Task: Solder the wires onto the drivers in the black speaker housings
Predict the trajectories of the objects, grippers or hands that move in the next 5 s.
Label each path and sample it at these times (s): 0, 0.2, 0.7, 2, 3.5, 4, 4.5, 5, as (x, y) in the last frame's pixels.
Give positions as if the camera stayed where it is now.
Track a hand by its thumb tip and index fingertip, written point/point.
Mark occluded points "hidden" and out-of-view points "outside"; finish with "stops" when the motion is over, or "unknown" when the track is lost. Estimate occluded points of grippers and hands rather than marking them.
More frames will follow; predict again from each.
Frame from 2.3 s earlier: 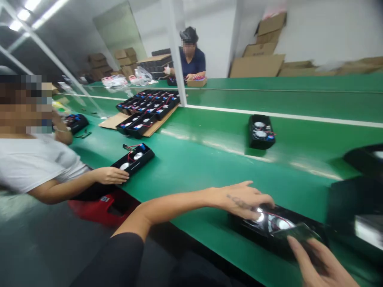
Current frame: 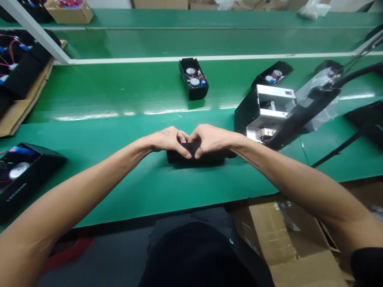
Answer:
black speaker housing with two drivers: (199, 151) (197, 152) (197, 152) (203, 159) (208, 155) (208, 156) (207, 156) (210, 154)
black corded electric screwdriver: (302, 116) (302, 116) (302, 116) (312, 125) (377, 130) (380, 132) outside outside
left hand: (191, 157)/(181, 151) (190, 159)/(182, 152) (191, 161)/(183, 153) (189, 171)/(194, 170) (199, 169)/(200, 168) (200, 168)/(201, 169) (200, 168)/(200, 167) (201, 168)/(203, 161)
right hand: (196, 158)/(196, 152) (193, 161)/(195, 154) (191, 160)/(195, 154) (275, 126)/(289, 126) (268, 142)/(282, 133) unknown

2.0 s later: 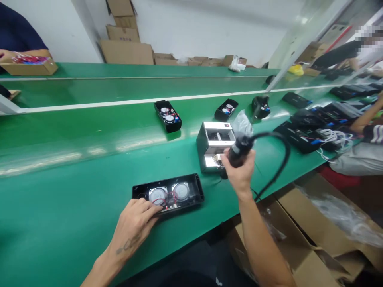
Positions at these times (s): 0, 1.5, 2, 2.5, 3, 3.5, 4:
black speaker housing with two drivers: (169, 196) (174, 189) (173, 190) (173, 191) (175, 188) (166, 190) (162, 188)
black corded electric screwdriver: (238, 154) (243, 172) (245, 173) (247, 174) (252, 146) (202, 181) hidden
left hand: (156, 212)/(162, 210) (167, 206)/(169, 205) (167, 206)/(170, 206) (168, 206)/(169, 203) (171, 204)/(171, 196) (172, 201)/(170, 201) (173, 199)/(170, 203)
right hand: (221, 155)/(231, 152) (206, 178)/(213, 169) unknown

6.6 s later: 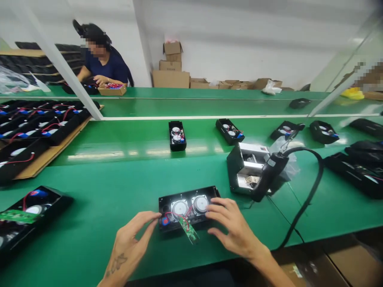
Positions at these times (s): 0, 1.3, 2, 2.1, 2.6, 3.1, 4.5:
black speaker housing with two drivers: (190, 209) (189, 200) (188, 204) (188, 204) (185, 202) (194, 203) (211, 200)
black corded electric screwdriver: (269, 175) (269, 175) (269, 175) (269, 175) (269, 175) (269, 175) (305, 168)
left hand: (156, 221)/(161, 217) (182, 219)/(179, 212) (181, 209)/(174, 203) (181, 210)/(174, 204) (182, 207)/(174, 202) (183, 219)/(186, 214) (192, 212)/(193, 213)
right hand: (212, 223)/(206, 216) (189, 217)/(182, 212) (184, 210)/(181, 201) (184, 210)/(181, 201) (183, 209)/(185, 202) (191, 216)/(185, 212) (269, 167)/(281, 162)

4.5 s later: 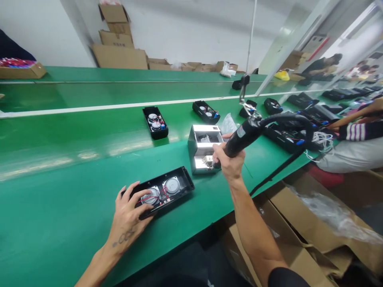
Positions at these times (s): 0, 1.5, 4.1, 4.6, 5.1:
black speaker housing with two drivers: (162, 192) (159, 192) (110, 134) (112, 128) (112, 128)
black speaker housing with two drivers: outside outside outside outside (73, 234)
black corded electric screwdriver: (239, 141) (205, 188) (207, 156) stops
left hand: (152, 208)/(152, 208) (153, 208)/(153, 209) (121, 137)/(122, 133) outside (107, 227)/(115, 204)
right hand: (214, 146)/(223, 139) (168, 193)/(174, 178) unknown

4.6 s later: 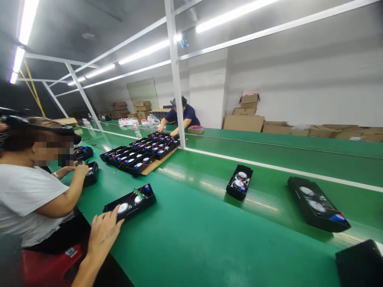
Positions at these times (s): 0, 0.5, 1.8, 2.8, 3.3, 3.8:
black speaker housing with two drivers: (130, 204) (193, 246) outside outside (265, 282) (260, 281)
left hand: (124, 214)/(124, 206) (211, 270)/(226, 255) outside/(246, 272) outside outside/(239, 277) (248, 284)/(233, 269)

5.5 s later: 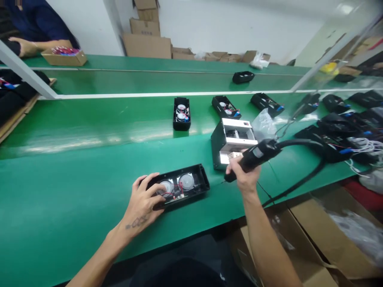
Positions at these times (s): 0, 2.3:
black corded electric screwdriver: (254, 158) (213, 170)
left hand: (162, 202)/(164, 203) (172, 194)/(172, 193)
right hand: (229, 156)/(238, 148) (177, 180)/(185, 166)

